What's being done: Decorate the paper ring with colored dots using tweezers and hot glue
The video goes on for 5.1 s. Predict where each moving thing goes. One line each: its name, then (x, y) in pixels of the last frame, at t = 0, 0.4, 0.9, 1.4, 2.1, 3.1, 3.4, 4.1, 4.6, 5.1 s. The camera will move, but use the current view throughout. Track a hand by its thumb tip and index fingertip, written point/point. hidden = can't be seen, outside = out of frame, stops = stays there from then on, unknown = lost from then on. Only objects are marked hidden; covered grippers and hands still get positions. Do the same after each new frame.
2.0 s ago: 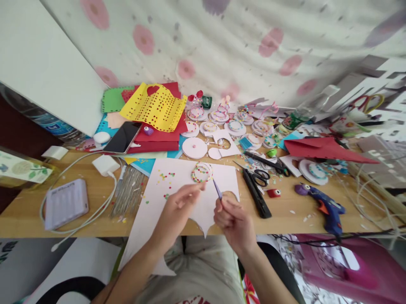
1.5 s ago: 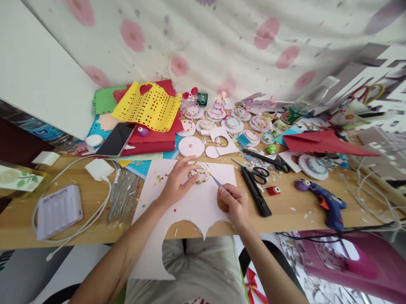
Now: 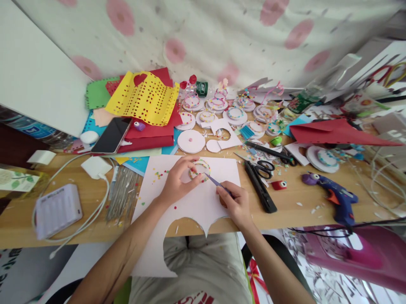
purple tweezers: (217, 183) (216, 185) (216, 185) (228, 176) (227, 176) (215, 187) (215, 187) (215, 187) (215, 187) (220, 184)
right hand: (217, 187)/(217, 197) (216, 187)/(217, 198) (217, 188)/(218, 198) (229, 184)/(225, 193) (228, 184)/(224, 191) (216, 190)/(218, 200) (217, 190)/(218, 200) (217, 190)/(217, 199) (216, 190)/(216, 199) (220, 189)/(220, 198)

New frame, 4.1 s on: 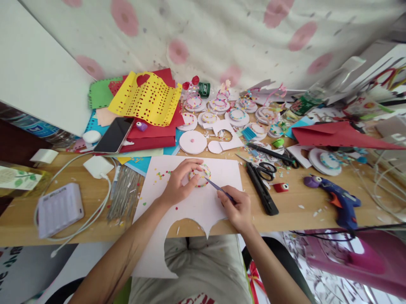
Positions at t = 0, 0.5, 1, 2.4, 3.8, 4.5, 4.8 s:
paper ring with colored dots: (200, 175) (200, 175) (200, 175) (192, 189) (209, 168) stops
purple tweezers: (217, 188) (217, 188) (222, 186) (200, 189) (180, 210) (175, 208) (180, 222)
left hand: (200, 175)/(204, 172) (201, 177)/(204, 172) (201, 177)/(203, 172) (179, 200)/(185, 186) (140, 243)/(116, 267) (146, 216)/(151, 221) (157, 213)/(166, 220)
right hand: (219, 191)/(219, 200) (218, 192)/(218, 200) (222, 190)/(222, 199) (202, 199)/(197, 195) (181, 211)/(183, 216) (177, 211)/(177, 217) (184, 230)/(179, 234)

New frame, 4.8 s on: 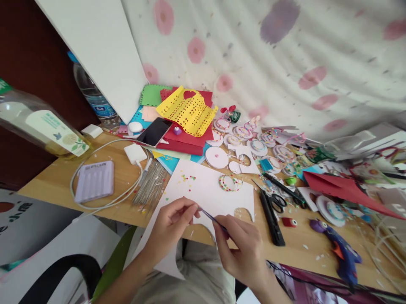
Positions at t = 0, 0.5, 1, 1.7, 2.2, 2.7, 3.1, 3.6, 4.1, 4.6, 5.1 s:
purple tweezers: (213, 220) (239, 234) (241, 238) (219, 229) (192, 227) (189, 234) (215, 230) (222, 235) stops
blue hot glue gun: (341, 248) (341, 248) (341, 248) (341, 248) (339, 245) (355, 243) (295, 223) (284, 225) stops
small green paper dot: hidden hidden hidden (207, 206) (198, 197) (200, 202) (222, 218) (229, 223) stops
left hand: (198, 206)/(200, 214) (215, 214)/(214, 214) (222, 216)/(219, 219) (219, 217)/(221, 225) (200, 210)/(195, 222) (201, 213)/(192, 227) (222, 232)/(212, 247) (230, 239)/(216, 258) (228, 239)/(217, 258) stops
right hand: (217, 227)/(212, 229) (238, 236)/(235, 244) (240, 240)/(236, 250) (226, 237)/(218, 237) (327, 242)/(349, 259) (335, 238)/(340, 251) (280, 231)/(294, 239) (273, 232)/(286, 244) (273, 233)/(290, 251) (273, 234)/(287, 248) (270, 232)/(291, 252)

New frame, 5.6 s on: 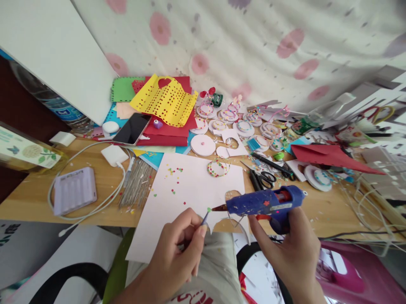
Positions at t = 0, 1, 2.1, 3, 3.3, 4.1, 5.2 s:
purple tweezers: (204, 222) (193, 232) (276, 172) (251, 150) (250, 151) stops
blue hot glue gun: (269, 203) (333, 208) (328, 207) stops
small green paper dot: (209, 209) (198, 195) hidden (235, 162) (234, 163) (233, 163) hidden
left hand: (205, 224)/(198, 243) (203, 204)/(197, 218) (219, 167)/(227, 187) (224, 166)/(226, 164) (225, 168)/(226, 165) (225, 168)/(225, 166) (225, 168)/(223, 168)
right hand: (254, 212)/(278, 228) (317, 207)/(331, 228) (270, 172)/(268, 171) (247, 150)/(246, 153) (246, 151)/(244, 156) stops

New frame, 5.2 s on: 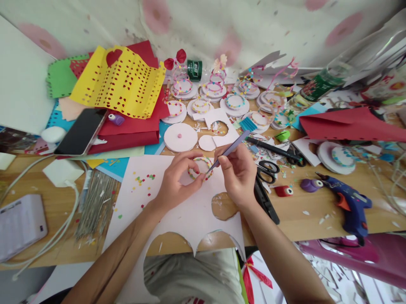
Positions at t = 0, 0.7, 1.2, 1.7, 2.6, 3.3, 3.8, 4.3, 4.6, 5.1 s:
paper ring with colored dots: (200, 168) (200, 168) (200, 168) (198, 171) (196, 174) (198, 176) stops
purple tweezers: (228, 151) (228, 151) (226, 151) (226, 149) (218, 155) (225, 154) (220, 157) (220, 158) (219, 160) (220, 162)
left hand: (203, 174)/(200, 175) (202, 175)/(199, 175) (201, 176)/(201, 174) (210, 185)/(204, 151) (202, 179)/(204, 162) (204, 176)/(207, 162) (204, 176)/(205, 162) (202, 178)/(205, 162) (202, 179)/(205, 164) (205, 184)/(206, 168)
right hand: (220, 155)/(219, 159) (220, 154)/(221, 157) (218, 156)/(219, 160) (220, 152)/(221, 156) (211, 160)/(212, 163) (221, 157)/(219, 159) (213, 162)/(212, 165) (211, 165)/(213, 169) (209, 168)/(210, 171) (208, 174)/(207, 177)

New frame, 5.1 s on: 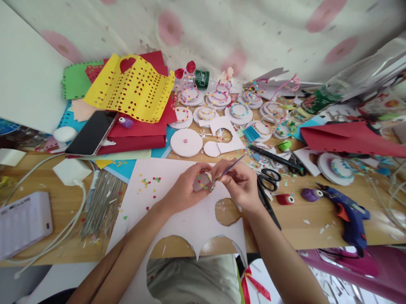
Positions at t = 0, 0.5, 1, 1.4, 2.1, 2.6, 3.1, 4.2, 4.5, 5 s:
paper ring with colored dots: (204, 182) (203, 183) (201, 180) (201, 180) (196, 186) stops
purple tweezers: (228, 168) (227, 173) (238, 163) (230, 156) (279, 174) outside (279, 233) (179, 248) (169, 248) (159, 225)
left hand: (210, 189)/(212, 173) (209, 189)/(212, 173) (210, 182)/(210, 167) (208, 183)/(209, 168) (196, 215)/(200, 163) unknown
right hand: (217, 179)/(216, 181) (218, 180)/(215, 185) (232, 169)/(229, 167) (229, 153)/(228, 161) (313, 178)/(292, 177) (392, 284)/(351, 231) (277, 239)/(265, 219) (175, 242)/(174, 247) (168, 240)/(163, 248) (157, 219)/(151, 227)

